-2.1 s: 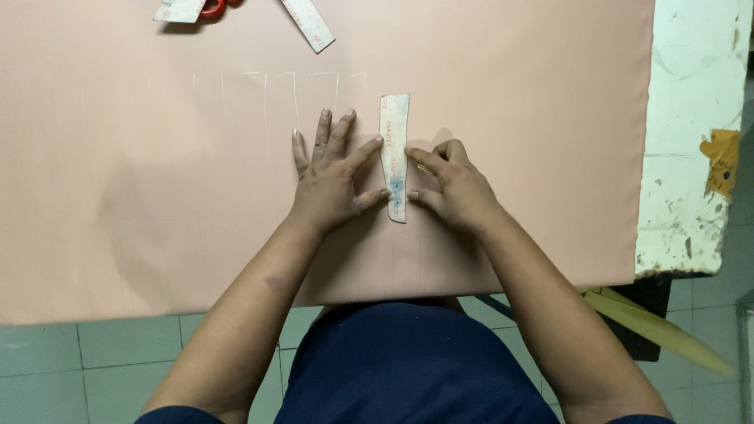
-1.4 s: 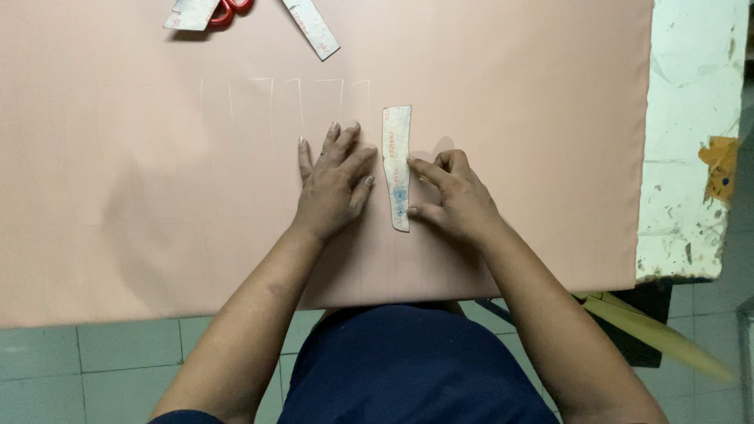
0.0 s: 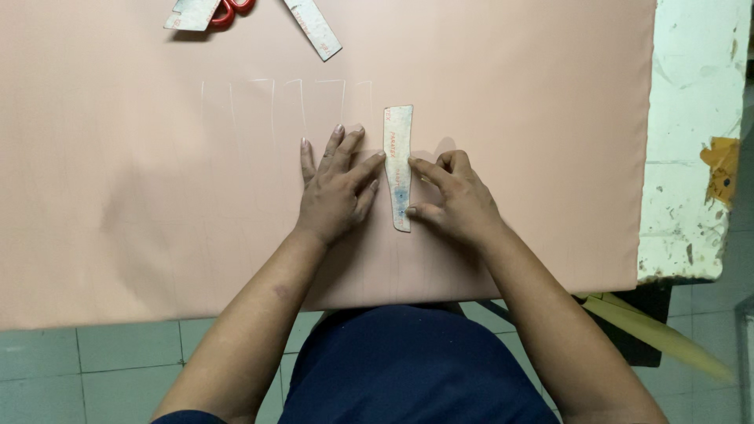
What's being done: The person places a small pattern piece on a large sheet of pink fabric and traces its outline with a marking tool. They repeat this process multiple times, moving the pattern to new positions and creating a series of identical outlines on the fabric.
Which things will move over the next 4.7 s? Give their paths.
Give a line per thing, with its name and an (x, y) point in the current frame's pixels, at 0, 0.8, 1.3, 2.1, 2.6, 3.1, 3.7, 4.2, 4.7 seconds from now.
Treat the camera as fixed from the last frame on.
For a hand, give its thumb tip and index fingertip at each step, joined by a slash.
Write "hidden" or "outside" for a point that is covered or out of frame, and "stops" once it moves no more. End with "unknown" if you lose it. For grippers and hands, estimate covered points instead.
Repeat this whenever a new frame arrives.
thin gold marking tool: hidden (417, 153) (386, 158) (414, 100) (415, 184) (417, 237) (395, 170) (410, 200) (410, 215)
left hand: (379, 185)/(383, 155) (393, 209)/(397, 186) (401, 209)/(392, 176) (400, 201)/(400, 182) (389, 199)/(395, 181) (392, 210)/(397, 171) (385, 170)/(395, 165) (390, 178)/(390, 178) (394, 180)/(393, 170)
right hand: (409, 215)/(414, 162) (420, 159)/(416, 148) (381, 163)/(386, 163) (415, 95)/(419, 94) (421, 190)/(422, 184) (423, 242)/(419, 235) (394, 175)/(392, 167) (407, 205)/(407, 199) (408, 219)/(409, 214)

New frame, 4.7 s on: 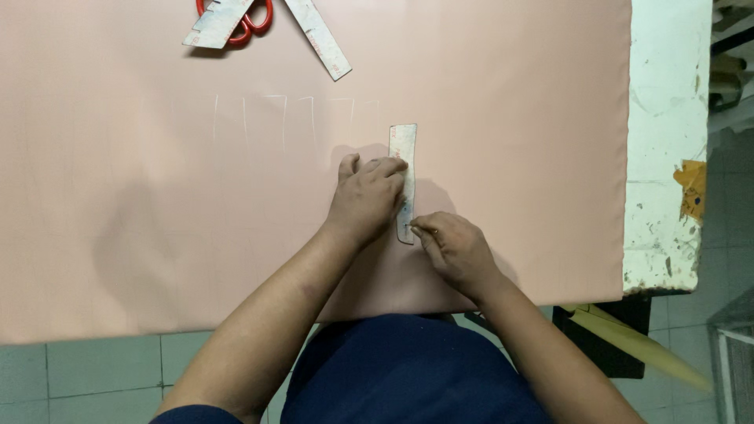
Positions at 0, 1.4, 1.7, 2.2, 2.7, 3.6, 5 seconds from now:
tapered white pattern piece with blue dots: (404, 184) (436, 187) stops
thin gold marking tool: (417, 227) (461, 204) (458, 211) (457, 210) (456, 211) (453, 211) (439, 125)
left hand: (400, 193)/(399, 184) (420, 233)/(421, 196) (420, 232)/(420, 199) (422, 232)/(419, 207) (423, 231)/(418, 208) (421, 240)/(420, 213) (434, 230)/(434, 209)
right hand: (416, 231)/(416, 226) (439, 216)/(450, 210) (440, 216)/(449, 208) (447, 220)/(447, 196) (446, 221)/(447, 197) (446, 222)/(445, 197) (439, 125)/(441, 123)

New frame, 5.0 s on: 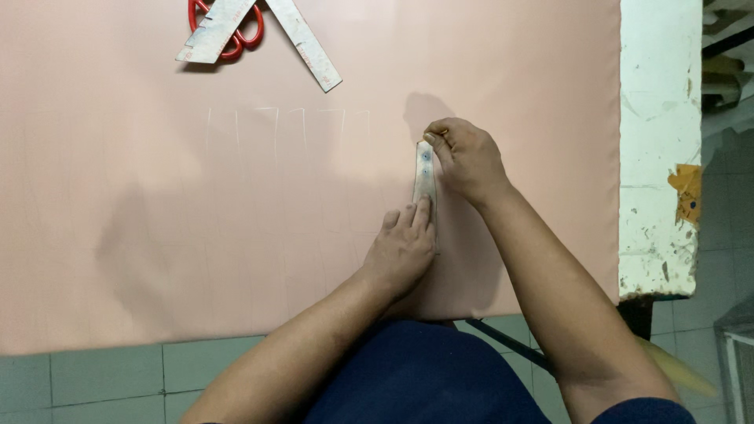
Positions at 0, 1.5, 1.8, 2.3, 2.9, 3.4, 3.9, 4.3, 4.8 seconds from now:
thin gold marking tool: (428, 135) (429, 259) (424, 254) (437, 201) (441, 167) (456, 148) (467, 169) (468, 165) (461, 170)
left hand: (425, 238)/(425, 218) (408, 219)/(418, 211) (406, 208)/(420, 207) (415, 210)/(421, 202) (415, 218)/(420, 207) (413, 216)/(421, 205) (243, 224)/(231, 196) (165, 254)/(147, 230) (182, 255)/(146, 232)
right hand: (428, 135)/(430, 133) (434, 268)/(431, 260) (427, 255)/(427, 249) (441, 197)/(441, 193) (444, 166)/(443, 161) (455, 149)/(452, 148) (464, 173)/(467, 157) (461, 172)/(465, 156) (453, 175)/(459, 152)

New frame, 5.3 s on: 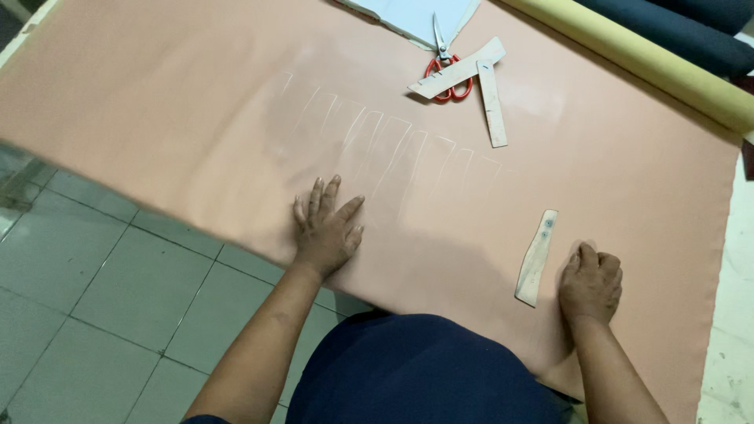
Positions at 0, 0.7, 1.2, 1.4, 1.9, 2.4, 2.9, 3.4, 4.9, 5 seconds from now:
tapered white pattern piece with blue dots: (536, 259) (536, 259) (536, 259) (536, 259) (536, 259) (545, 259) (569, 264) (567, 261) (623, 303) (613, 299)
thin gold marking tool: (580, 252) (582, 255) (583, 257) (585, 256) (587, 258) hidden hidden hidden (640, 325) (635, 323)
left hand: (359, 230)/(359, 199) (430, 258)/(433, 230) (430, 258)/(433, 232) (429, 256)/(432, 233) (476, 275)/(479, 245) (477, 277)/(480, 244) (477, 277)/(481, 243) (477, 277)/(480, 243) (528, 302)/(536, 277) (527, 301)/(536, 277)
right hand: (571, 253)/(582, 240) (575, 256)/(583, 243) (579, 259)/(585, 245) (580, 259)/(587, 245) (580, 260)/(589, 246) (524, 306)/(526, 280) (567, 314)/(575, 287) (570, 305)/(590, 283) (625, 319)/(624, 313) (619, 316)/(617, 309)

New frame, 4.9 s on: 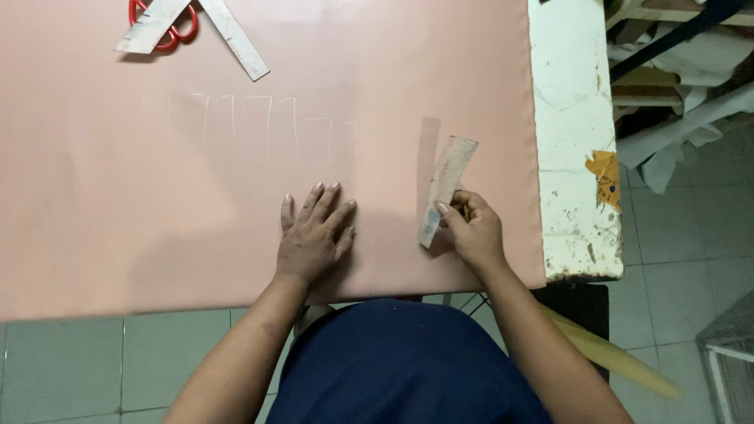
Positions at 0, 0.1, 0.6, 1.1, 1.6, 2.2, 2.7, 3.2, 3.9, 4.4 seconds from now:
tapered white pattern piece with blue dots: (445, 188) (436, 188) (432, 185) (384, 172) (376, 173) (376, 173) (376, 173) (376, 172) (374, 172) (376, 165)
thin gold marking tool: (457, 205) (454, 205) (452, 197) (407, 188) (402, 193) (401, 194) (400, 195) (399, 186) (367, 151) (368, 109)
left hand: (350, 231)/(350, 203) (350, 230)/(350, 203) (349, 230)/(349, 203) (353, 216)/(354, 198) (357, 204)/(368, 185) (350, 207)/(366, 186) (351, 206)/(366, 189) (369, 216)/(365, 187) (383, 203)/(374, 181) (376, 200)/(380, 188)
right hand: (441, 206)/(444, 199) (436, 205)/(438, 198) (437, 199)/(437, 187) (396, 205)/(398, 171) (385, 216)/(388, 176) (385, 213)/(388, 176) (383, 213)/(387, 175) (384, 210)/(387, 175) (360, 159)/(366, 159) (365, 106)/(367, 106)

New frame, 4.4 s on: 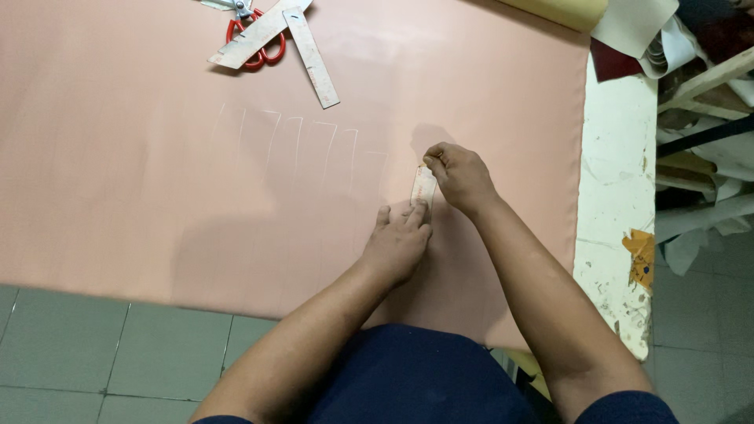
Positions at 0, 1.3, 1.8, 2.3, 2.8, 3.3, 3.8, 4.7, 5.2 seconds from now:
tapered white pattern piece with blue dots: (421, 210) (420, 216) (418, 216) (419, 216) (419, 214) (439, 215) (443, 222) stops
thin gold marking tool: (428, 159) (421, 272) (425, 220) (425, 245) (440, 250) (493, 240) (464, 235) (459, 243) (458, 244)
left hand: (417, 244)/(422, 233) (404, 230)/(415, 228) (411, 222)/(414, 222) (410, 223)/(415, 221) (420, 242)/(416, 209) (404, 217)/(405, 217) (420, 258)/(428, 226) stops
right hand: (426, 157)/(426, 156) (426, 276)/(424, 270) (423, 224)/(424, 219) (428, 249)/(428, 244) (451, 249)/(447, 249) (499, 235)/(481, 239) (443, 246)/(452, 240) (446, 254)/(449, 230) (445, 255)/(449, 230)

